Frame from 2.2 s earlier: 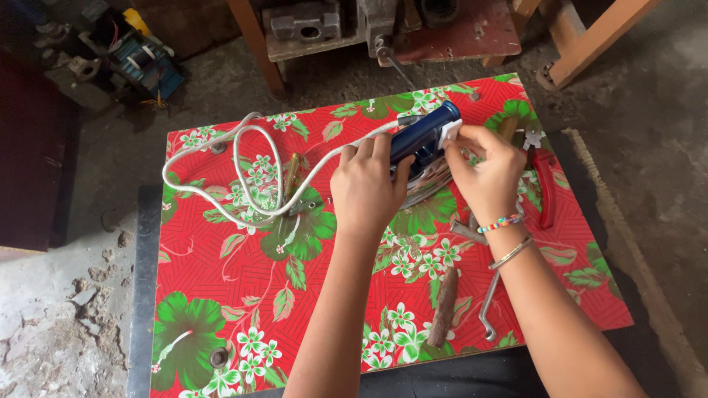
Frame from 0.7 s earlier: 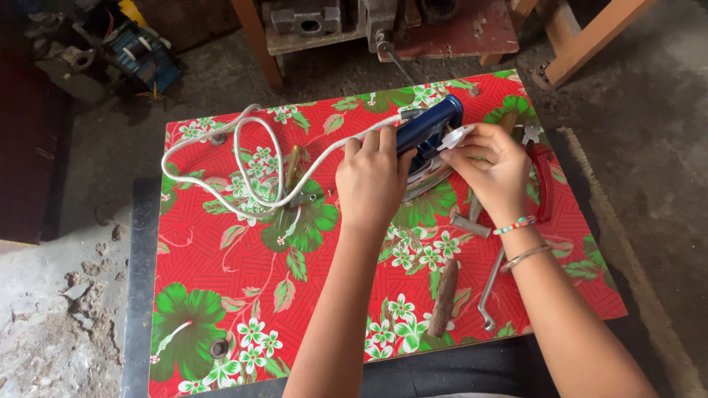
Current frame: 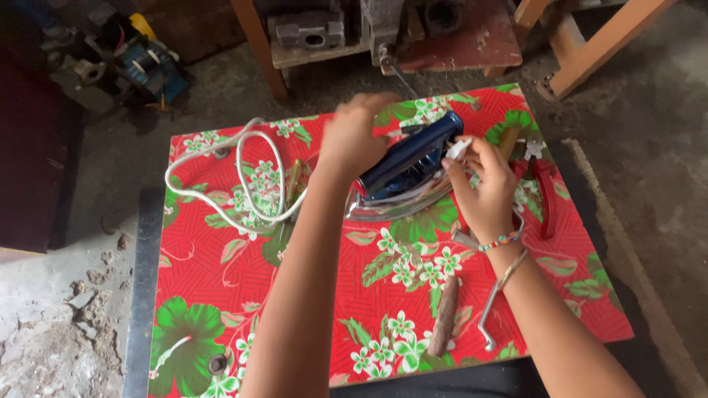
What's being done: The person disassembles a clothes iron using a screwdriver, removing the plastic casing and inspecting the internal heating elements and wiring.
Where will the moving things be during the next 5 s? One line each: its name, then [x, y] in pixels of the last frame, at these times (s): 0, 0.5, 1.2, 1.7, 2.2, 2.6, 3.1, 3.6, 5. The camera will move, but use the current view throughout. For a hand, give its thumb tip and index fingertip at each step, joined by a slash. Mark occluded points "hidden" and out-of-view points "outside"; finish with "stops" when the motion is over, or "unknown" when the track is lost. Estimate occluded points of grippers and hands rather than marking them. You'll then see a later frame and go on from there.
blue and chrome clothes iron with white cord: [407, 169] [405, 170] [403, 176] [404, 176] [402, 181] [401, 181] [402, 180] [400, 188] [400, 186]
small white plastic cover: [457, 149] [451, 153] [452, 152] [451, 152] [446, 155] [445, 155] [448, 157] [444, 156] [441, 151]
left hand: [385, 136]/[394, 98] [408, 137]/[415, 125] [409, 136]/[415, 125] [408, 135]/[413, 125] [402, 140]/[404, 136] [403, 137]/[402, 128] [408, 147]/[417, 128] [402, 154]/[403, 148] [398, 147]/[401, 144]
right hand: [445, 164]/[462, 140] [408, 161]/[438, 111] [416, 165]/[433, 125] [415, 166]/[432, 125] [413, 171]/[428, 129] [411, 171]/[427, 130] [415, 173]/[429, 127] [414, 176]/[422, 129] [413, 177]/[422, 128]

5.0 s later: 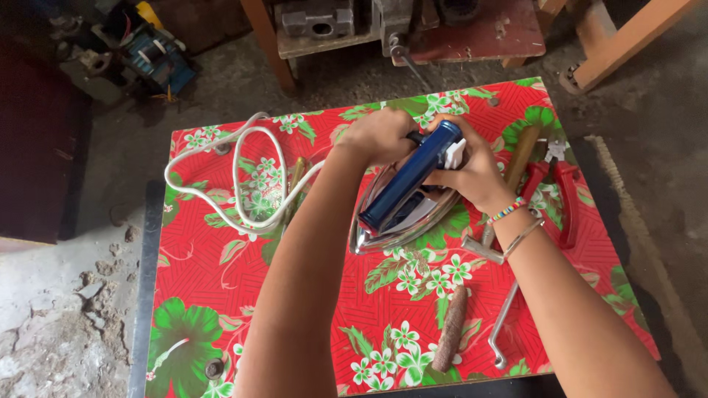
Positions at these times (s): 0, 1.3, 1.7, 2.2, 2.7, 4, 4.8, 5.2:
small white plastic cover: [455, 154] [457, 158] [458, 159] [460, 158] [459, 158] [457, 168] stops
left hand: [407, 146]/[411, 142] [446, 173]/[412, 166] [446, 162]/[412, 164] [449, 164]/[412, 167] [446, 166]/[413, 170] [441, 155]/[411, 172] [438, 156]/[409, 169] [433, 156]/[411, 165]
right hand: [423, 181]/[435, 127] [432, 176]/[437, 127] [430, 172]/[438, 130] [431, 170]/[436, 132] [433, 169]/[436, 132] [460, 152]/[443, 122] [449, 183]/[462, 158] [452, 180]/[464, 150]

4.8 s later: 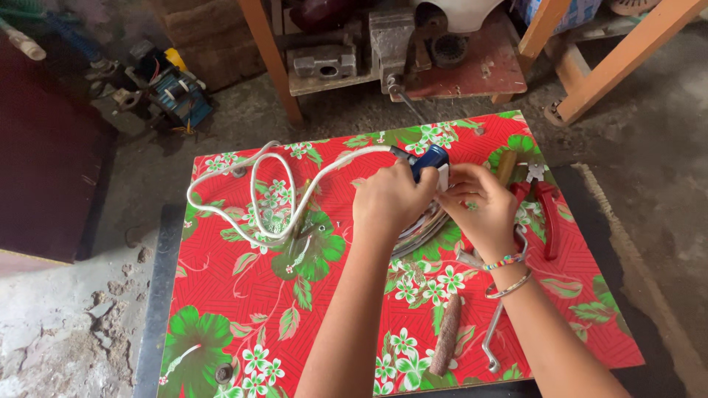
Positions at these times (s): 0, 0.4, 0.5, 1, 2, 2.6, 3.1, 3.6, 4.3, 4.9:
small white plastic cover: [444, 177] [440, 178] [442, 179] [444, 183] [440, 178] [441, 174] [436, 186] [430, 190] stops
left hand: [427, 170]/[403, 184] [423, 170]/[405, 180] [421, 170]/[405, 180] [415, 167]/[408, 180] [418, 168]/[410, 183] [440, 173]/[403, 182] [439, 186]/[399, 189] [431, 185]/[398, 189] [431, 187]/[396, 188] [431, 191]/[397, 181]
right hand: [437, 195]/[448, 173] [439, 191]/[449, 165] [439, 193]/[448, 164] [438, 195]/[450, 167] [439, 190]/[446, 169] [441, 193]/[449, 179] [432, 208]/[428, 162] [435, 194]/[424, 167] [427, 211]/[426, 162] [427, 209]/[425, 159]

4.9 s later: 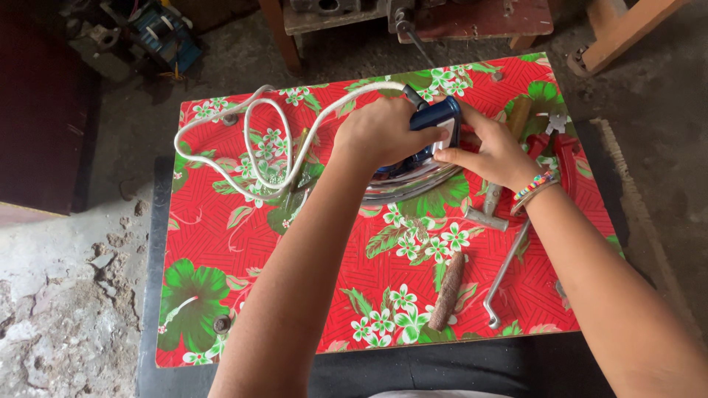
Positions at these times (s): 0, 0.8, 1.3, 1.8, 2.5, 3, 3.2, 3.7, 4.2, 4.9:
left hand: [445, 137]/[406, 127] [447, 132]/[410, 123] [444, 129]/[412, 129] [446, 119]/[407, 139] [448, 125]/[404, 140] [447, 124]/[406, 133] [449, 126]/[407, 130] [446, 120]/[412, 134] [440, 129]/[407, 144] [439, 127]/[403, 143]
right hand: [438, 159]/[439, 101] [431, 159]/[439, 109] [430, 158]/[440, 100] [430, 156]/[440, 101] [320, 213]/[316, 200] [317, 209]/[314, 194] [316, 209]/[314, 192] [335, 227]/[333, 207] [458, 136]/[463, 124] [452, 133]/[454, 125]

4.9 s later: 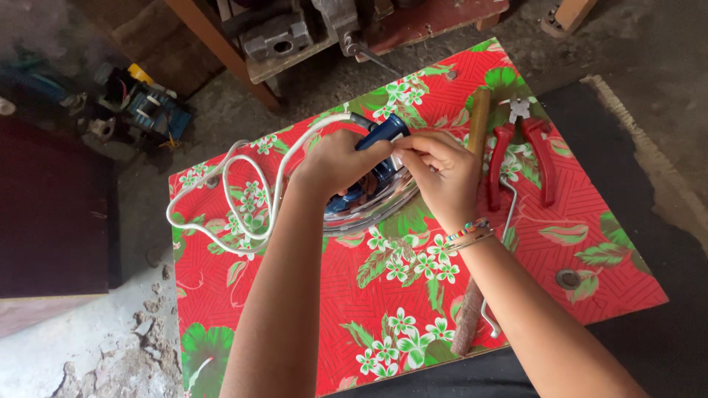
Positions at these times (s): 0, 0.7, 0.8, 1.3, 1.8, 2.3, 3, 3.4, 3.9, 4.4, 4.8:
left hand: [387, 149]/[363, 170] [385, 149]/[363, 173] [384, 149]/[360, 170] [380, 152]/[353, 177] [380, 151]/[353, 175] [383, 150]/[356, 165] [383, 152]/[360, 175] [387, 150]/[367, 164] [391, 150]/[356, 135] [389, 149]/[367, 127] [386, 148]/[372, 125]
right hand: [401, 152]/[401, 143] [398, 149]/[398, 139] [402, 150]/[400, 142] [401, 152]/[402, 146] [399, 150]/[401, 144] [400, 149]/[402, 142] [402, 147]/[405, 136] [403, 145]/[406, 126] [407, 142]/[408, 130] [407, 137]/[403, 127] [482, 108]/[465, 96]

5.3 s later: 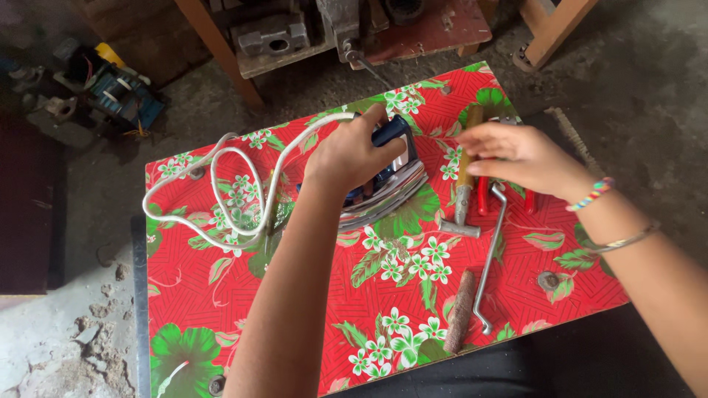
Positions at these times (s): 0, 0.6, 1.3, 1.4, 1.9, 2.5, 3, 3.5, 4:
blue and chrome clothes iron with white cord: [370, 177] [370, 177] [373, 179] [369, 181] [370, 179] [369, 181] [368, 182] [363, 185] [357, 191]
left hand: [401, 145]/[388, 122] [399, 149]/[384, 125] [402, 152]/[385, 125] [404, 153]/[385, 127] [403, 154]/[389, 123] [395, 159]/[389, 123] [389, 137]/[381, 127] [302, 221]/[293, 202] [293, 255]/[272, 230]
right hand: [474, 174]/[460, 142] [418, 209]/[391, 152] [420, 211]/[394, 154] [430, 207]/[403, 142] [571, 171]/[558, 143] [545, 170]/[537, 151] [503, 207]/[500, 180] [477, 318]/[448, 275] [394, 199]/[355, 150]

